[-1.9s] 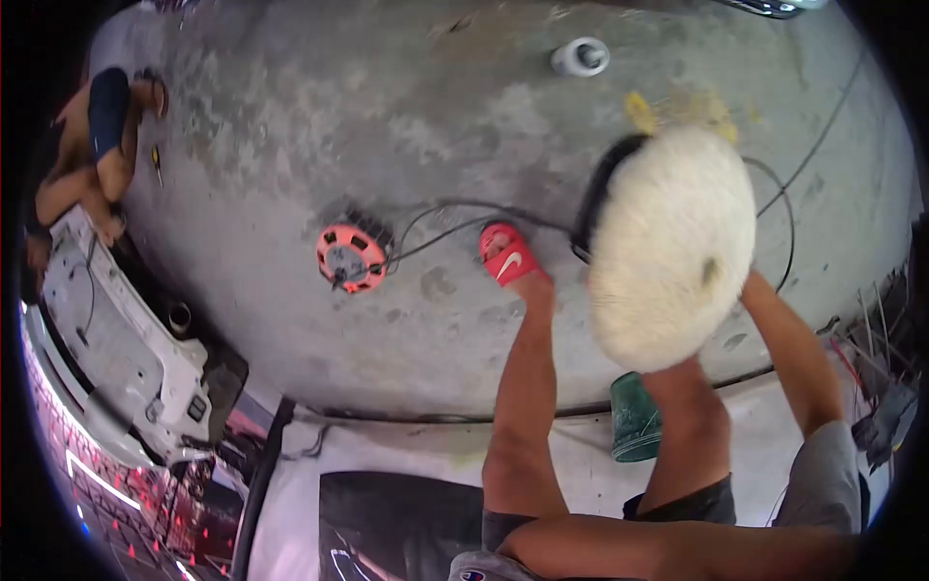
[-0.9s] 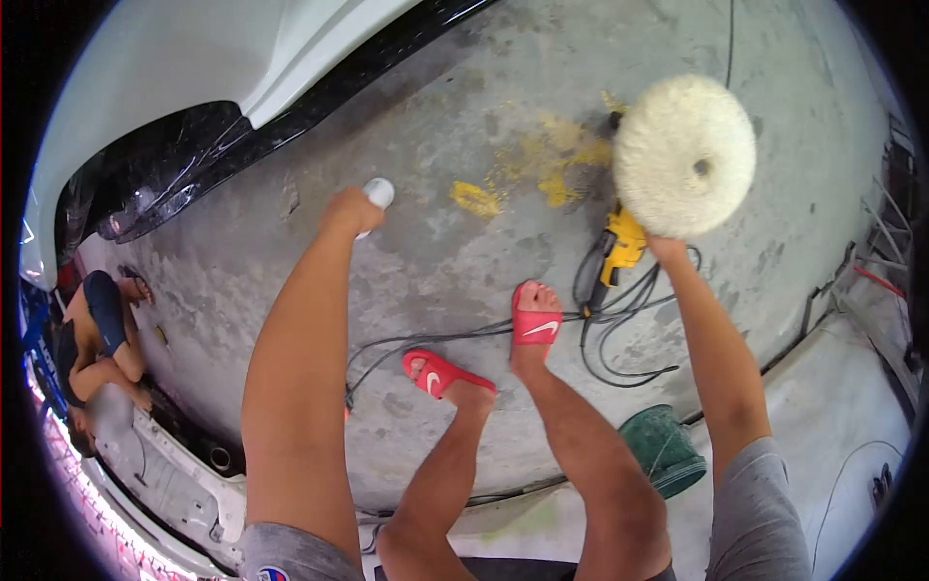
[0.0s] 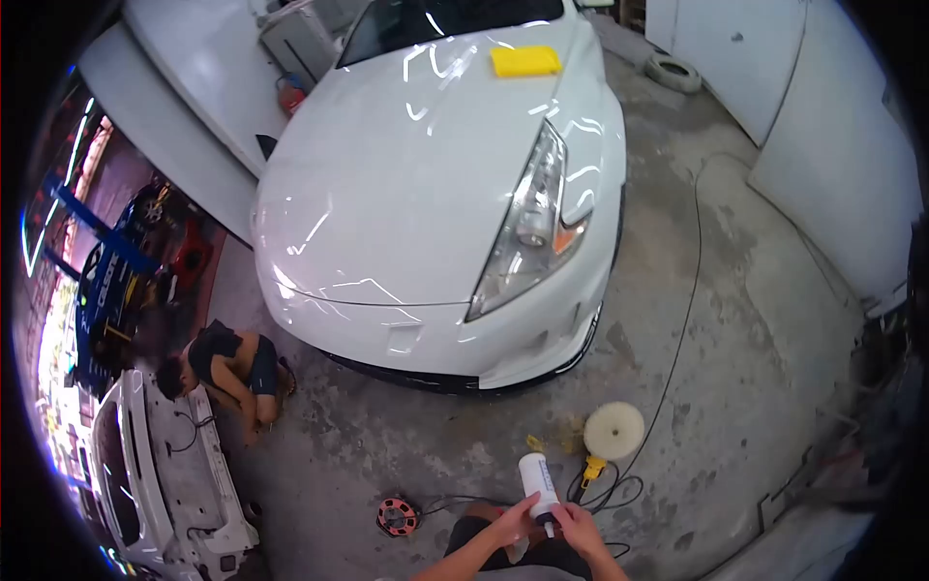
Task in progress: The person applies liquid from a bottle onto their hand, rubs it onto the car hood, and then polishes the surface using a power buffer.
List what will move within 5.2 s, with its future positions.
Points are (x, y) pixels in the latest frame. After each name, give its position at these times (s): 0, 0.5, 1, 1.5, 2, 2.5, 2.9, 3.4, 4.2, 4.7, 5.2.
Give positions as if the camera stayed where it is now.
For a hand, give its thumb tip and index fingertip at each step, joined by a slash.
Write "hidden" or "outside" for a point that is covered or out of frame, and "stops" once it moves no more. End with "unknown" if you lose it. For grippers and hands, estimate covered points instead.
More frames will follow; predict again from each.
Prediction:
white squeeze bottle of polish: (539, 487) (386, 333) (302, 223) (275, 181) (281, 161) (290, 186) (356, 356) (409, 425) (400, 429) (371, 418) (343, 344)
left hand: (532, 492)/(548, 497) (416, 365)/(406, 332) (315, 235)/(324, 217) (302, 193)/(296, 159) (297, 176)/(305, 142) (292, 186)/(303, 174) (341, 351)/(362, 348) (395, 428)/(421, 421) (384, 431)/(413, 431) (358, 417)/(378, 420) (340, 344)/(363, 344)
right hand: (557, 508)/(553, 509) (463, 385)/(466, 377) (379, 260)/(382, 263) (392, 212)/(378, 211) (406, 197)/(385, 197) (427, 190)/(412, 184) (484, 173)/(478, 148) (487, 206)/(469, 185) (435, 186)/(426, 170) (420, 282)/(414, 258) (407, 340)/(414, 336)

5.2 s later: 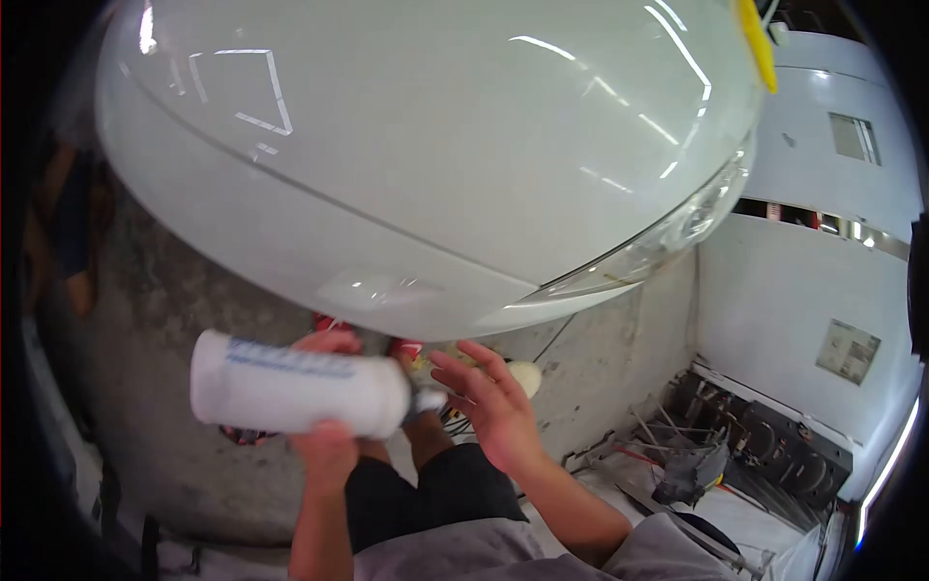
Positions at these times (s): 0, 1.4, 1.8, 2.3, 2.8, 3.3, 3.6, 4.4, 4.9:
white squeeze bottle of polish: (308, 388) (370, 410) (302, 405) (218, 365) (179, 333) (205, 325) (227, 327) (474, 390) (455, 353)
left hand: (331, 432)/(332, 343) (376, 438)/(363, 367) (262, 411)/(308, 384) (191, 366)/(228, 353) (156, 330)/(189, 322) (180, 317)/(217, 318) (205, 324)/(241, 313) (534, 413)/(499, 351) (471, 384)/(448, 324)
right hand: (467, 372)/(459, 340) (561, 354)/(529, 339) (611, 186)/(648, 147) (478, 191)/(511, 114) (550, 251)/(578, 189) (666, 197)/(717, 162) (690, 174)/(719, 143) (570, 383)/(547, 360) (637, 350)/(612, 321)

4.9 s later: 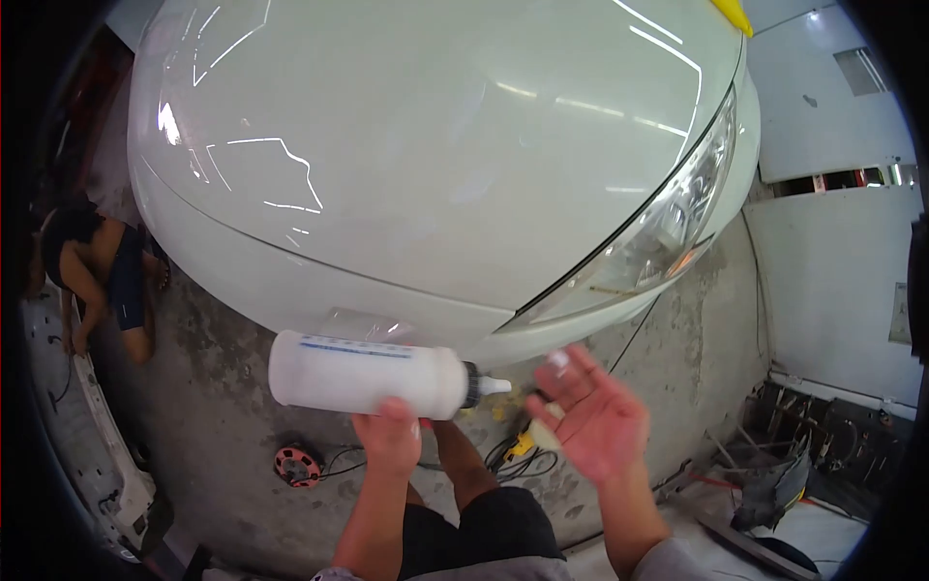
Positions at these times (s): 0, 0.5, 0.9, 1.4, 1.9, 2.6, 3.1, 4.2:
yellow power buffer with wool pad: (537, 434) (537, 434) (537, 434) (537, 434) (537, 434) (537, 434) (537, 434) (524, 416)
white squeeze bottle of polish: (377, 376) (323, 375) (282, 359) (202, 340) (186, 335) (219, 363) (389, 465) (552, 369)
left hand: (382, 403)/(381, 352) (288, 382)/(337, 353) (252, 367)/(291, 341) (186, 345)/(223, 325) (172, 340)/(203, 323) (202, 359)/(236, 358) (388, 457)/(387, 467) (549, 357)/(542, 369)
right hand: (610, 369)/(579, 339) (646, 202)/(671, 163) (511, 310)/(519, 259) (420, 296)/(407, 231) (479, 48)/(495, 1) (322, 265)/(330, 203) (477, 481)/(503, 474) (511, 430)/(527, 426)

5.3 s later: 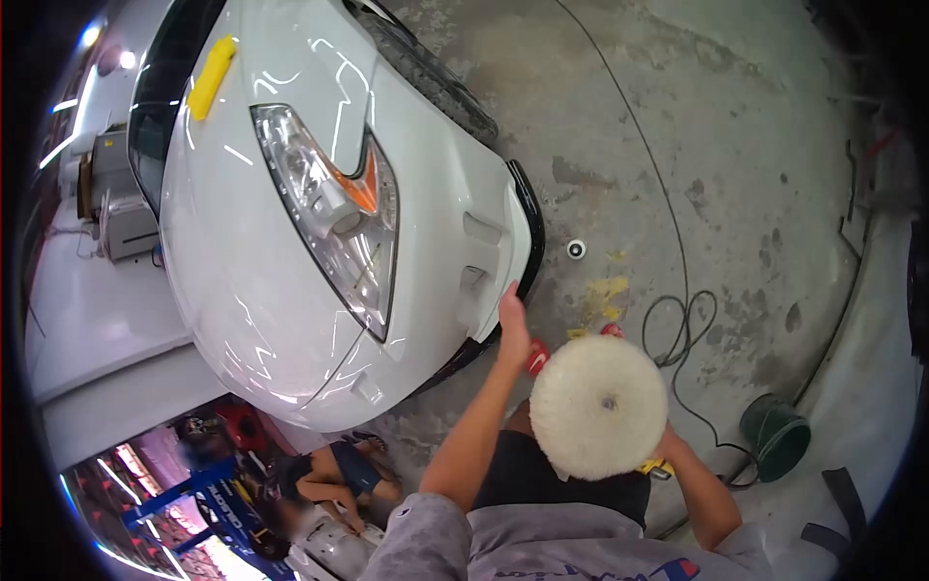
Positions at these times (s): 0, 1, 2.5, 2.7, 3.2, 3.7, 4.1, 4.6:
yellow power buffer with wool pad: (602, 411) (368, 542) (295, 415) (302, 407) (307, 404) (315, 396) (329, 384) (334, 369)
left hand: (528, 306)/(527, 285) outside/(303, 573) (255, 445)/(251, 439) (257, 449)/(260, 441) (262, 458)/(266, 438) (264, 454)/(266, 435) (283, 430)/(273, 428) (281, 414)/(271, 415)
right hand: (622, 450)/(622, 419) (459, 514)/(424, 506) (357, 465)/(363, 449) (363, 462)/(370, 444) (367, 465)/(374, 446) (373, 461)/(379, 447) (384, 457)/(389, 441) (383, 448)/(388, 431)

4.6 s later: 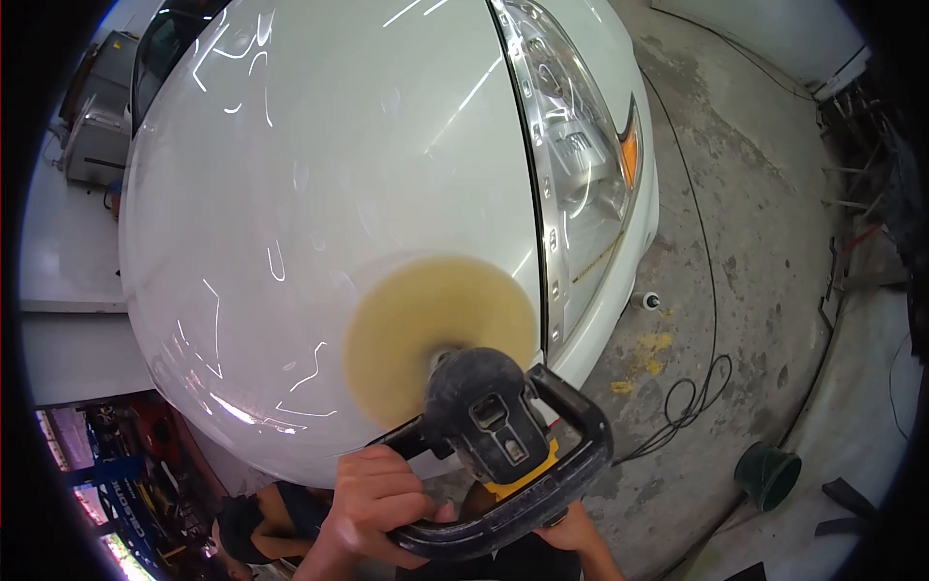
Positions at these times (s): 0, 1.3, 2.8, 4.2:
yellow power buffer with wool pad: (482, 410) (514, 396) (461, 432) (396, 371)
left hand: (445, 508)/(417, 515) (536, 518)/(512, 507) (426, 574)/(395, 540) (290, 409)/(275, 399)
right hand: (520, 522)/(526, 497) (527, 514)/(527, 490) (523, 528)/(523, 506) (466, 536)/(465, 505)

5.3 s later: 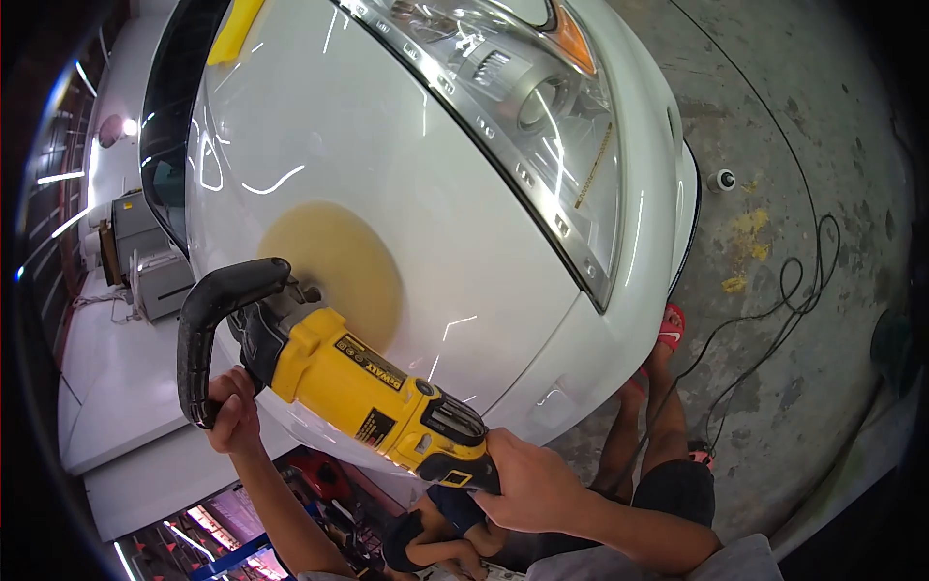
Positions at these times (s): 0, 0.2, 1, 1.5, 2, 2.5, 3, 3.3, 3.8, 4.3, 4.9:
yellow power buffer with wool pad: (327, 356) (329, 337) (433, 320) (419, 400) (480, 416) (436, 397) (441, 351) (431, 283) (329, 347) (292, 319) (280, 240)
left hand: (234, 405)/(232, 415) (230, 389)/(227, 398) (305, 382)/(301, 370) (334, 456)/(327, 451) (425, 525)/(411, 507) (373, 522)/(360, 503) (359, 488)/(342, 479) (324, 445)/(301, 432) (260, 408)/(265, 429) (210, 381)/(206, 388) (182, 299)/(174, 313)
right hand: (480, 489)/(487, 449) (493, 484)/(502, 442) (549, 482)/(555, 453) (549, 506)/(553, 478) (614, 512)/(611, 492) (596, 499)/(592, 473) (636, 471)/(628, 433) (655, 442)/(639, 390) (521, 448)/(514, 420) (453, 445)/(460, 406) (467, 411)/(477, 366)

